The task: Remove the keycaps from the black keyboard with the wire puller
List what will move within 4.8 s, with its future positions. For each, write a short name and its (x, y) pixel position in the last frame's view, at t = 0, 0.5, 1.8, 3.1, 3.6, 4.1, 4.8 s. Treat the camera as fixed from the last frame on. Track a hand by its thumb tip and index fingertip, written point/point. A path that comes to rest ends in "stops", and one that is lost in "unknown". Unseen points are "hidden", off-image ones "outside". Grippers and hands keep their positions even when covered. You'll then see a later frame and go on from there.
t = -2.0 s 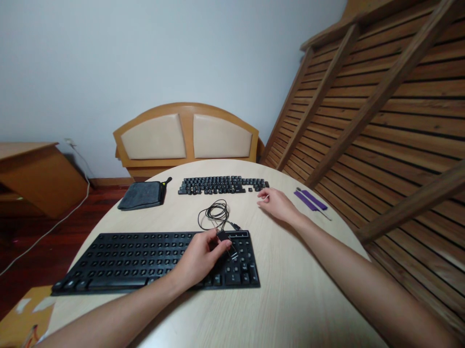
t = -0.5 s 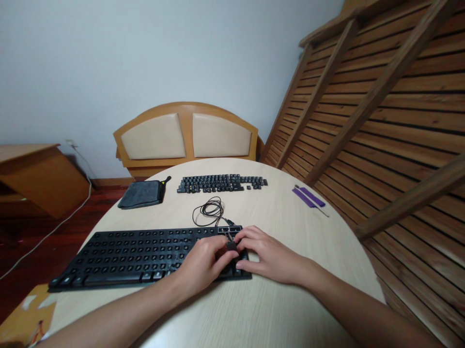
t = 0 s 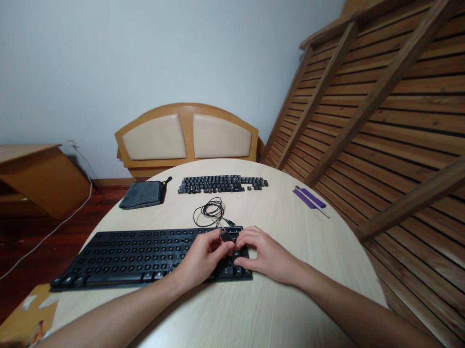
wire keycap puller: (227, 238) (225, 237) (220, 233) (217, 229) (221, 234) stops
small black keycap: hidden (234, 252) (233, 248) (232, 246) hidden hidden (248, 229)
left hand: (234, 243)/(232, 250) (233, 243)/(232, 248) (230, 238)/(229, 240) (229, 233)/(225, 239) (230, 238)/(228, 242) stops
right hand: (235, 264)/(237, 255) (233, 263)/(234, 250) (233, 254)/(232, 245) (233, 251)/(228, 239) (231, 254)/(228, 249) (230, 261)/(229, 257) (247, 232)/(243, 227)

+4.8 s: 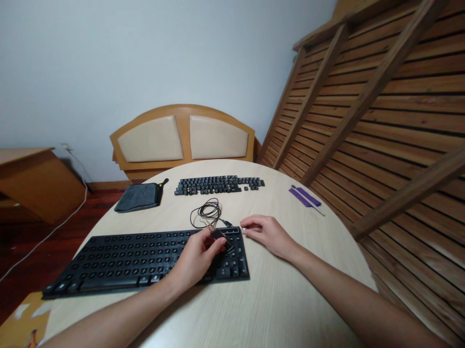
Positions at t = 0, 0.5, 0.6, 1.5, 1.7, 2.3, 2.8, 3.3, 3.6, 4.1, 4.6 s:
wire keycap puller: (218, 235) (218, 236) (218, 237) (220, 237) (221, 237) (233, 245) (231, 241) (228, 237) (224, 237) (222, 233) (225, 236)
small black keycap: (243, 229) (267, 193) (266, 190) (261, 186) stops
long black keycap: hidden hidden hidden hidden hidden hidden hidden hidden (242, 248) (252, 221) (273, 189)
left hand: (225, 239)/(225, 242) (226, 240)/(226, 244) (225, 240)/(225, 243) (226, 241)/(226, 245) (228, 241)/(228, 245) (239, 251)/(241, 254) (238, 248)/(238, 257) (236, 243)/(238, 251) (233, 238)/(236, 245) (230, 235)/(234, 237) (232, 239)/(235, 246)
right hand: (243, 232)/(239, 227) (266, 195)/(265, 193) (266, 192)/(264, 190) (261, 189)/(259, 186) (262, 190)/(261, 185) (246, 292)/(240, 253) (241, 286)/(242, 260) (242, 280)/(241, 257) (240, 264)/(236, 245) (253, 230)/(248, 216) (268, 195)/(269, 188)

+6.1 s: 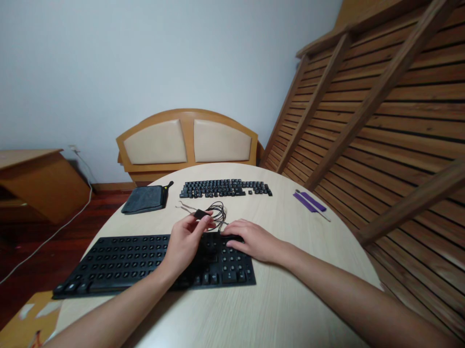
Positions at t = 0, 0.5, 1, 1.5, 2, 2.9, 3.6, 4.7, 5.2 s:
black keyboard: (156, 262) (203, 258) (255, 256) (257, 256) (258, 253) (269, 252) stops
wire keycap puller: (201, 214) (194, 206) (205, 218) (206, 235) (191, 237) (193, 228) (189, 236) (201, 224) (204, 220)
coiled black keyboard cable: (216, 214) (236, 215) (274, 214) (267, 214) stops
small black keycap: (59, 289) (59, 289) (59, 289) (59, 289) (59, 289) (59, 289) (59, 289) (181, 244) (179, 203)
left hand: (212, 216)/(213, 215) (205, 208)/(207, 207) (211, 223)/(214, 227) (208, 242)/(201, 255) (176, 294)/(195, 238) (181, 269)/(187, 248) (181, 268)/(186, 249) (183, 254)/(180, 252) (179, 206)/(178, 204)
right hand: (227, 245)/(220, 238) (264, 242)/(253, 234) (306, 238)/(296, 230) (201, 242)/(204, 240) (184, 242)/(189, 241) (187, 231)/(190, 227) (183, 240)/(184, 232) (189, 226)/(192, 229) (193, 220)/(196, 223)

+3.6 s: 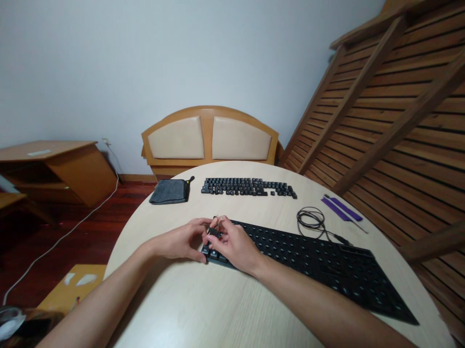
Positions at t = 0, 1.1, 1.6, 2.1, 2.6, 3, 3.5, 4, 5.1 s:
wire keycap puller: (214, 233) (225, 223) (228, 219) (227, 220) (227, 221) (227, 221) (227, 227) (228, 231) (234, 227)
small black keycap: (206, 249) (207, 241) (202, 199) (203, 195) stops
left hand: (205, 264)/(209, 246) (208, 251)/(204, 248) (201, 202)/(200, 200) (201, 197)/(202, 196) (200, 197)/(202, 195) (205, 202)/(207, 199) (211, 262)/(218, 234) (214, 267)/(213, 251) unknown
right hand: (209, 237)/(209, 229) (213, 223)/(216, 226) (218, 217)/(220, 221) (216, 219)/(219, 223) (216, 220)/(218, 224) (218, 219)/(218, 225) (220, 228)/(218, 232) (221, 232)/(219, 234) (224, 227)/(225, 234)

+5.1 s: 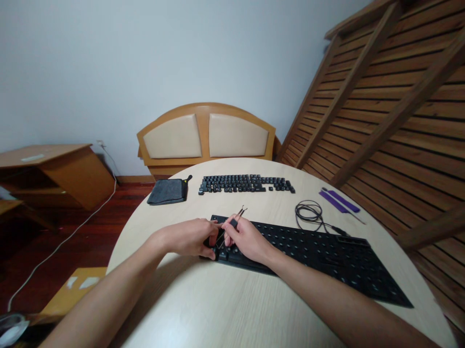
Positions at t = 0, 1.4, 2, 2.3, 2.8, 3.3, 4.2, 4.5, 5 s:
wire keycap puller: (233, 223) (236, 219) (237, 219) (237, 218) (239, 226) (241, 229) (239, 233) (240, 231) (243, 225)
small black keycap: (217, 246) (207, 192) stops
small black keycap: (223, 256) (223, 256) (223, 256) (223, 256) (223, 256) (223, 256) hidden hidden (223, 247)
right hand: (223, 224)/(224, 231) (227, 219)/(227, 225) (226, 219)/(226, 225) (226, 214)/(226, 224) (228, 228)/(227, 235) (232, 228)/(231, 236) (229, 234)/(230, 244) (230, 232)/(231, 244) (232, 226)/(233, 234)

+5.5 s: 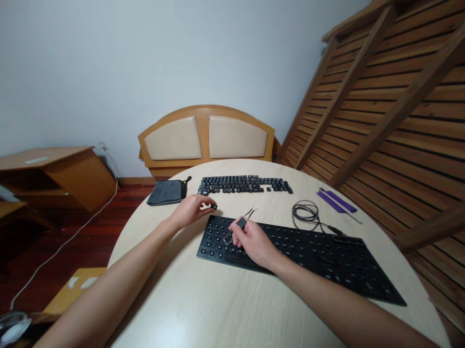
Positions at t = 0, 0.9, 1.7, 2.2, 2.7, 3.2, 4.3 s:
wire keycap puller: (241, 223) (241, 223) (239, 225) (242, 227) (236, 231) (234, 232) (246, 219)
small black keycap: (214, 206) (211, 191) stops
left hand: (215, 210)/(216, 208) (210, 195)/(213, 193) (211, 196)/(215, 190) (224, 249)/(236, 220) (227, 270)/(232, 238) (229, 271)/(235, 241) (234, 256)/(237, 242)
right hand: (231, 224)/(230, 231) (231, 225)/(230, 233) (228, 227)/(227, 235) (231, 232)/(235, 244) (226, 239)/(223, 241) (225, 239)/(225, 244) (236, 219)/(235, 222)

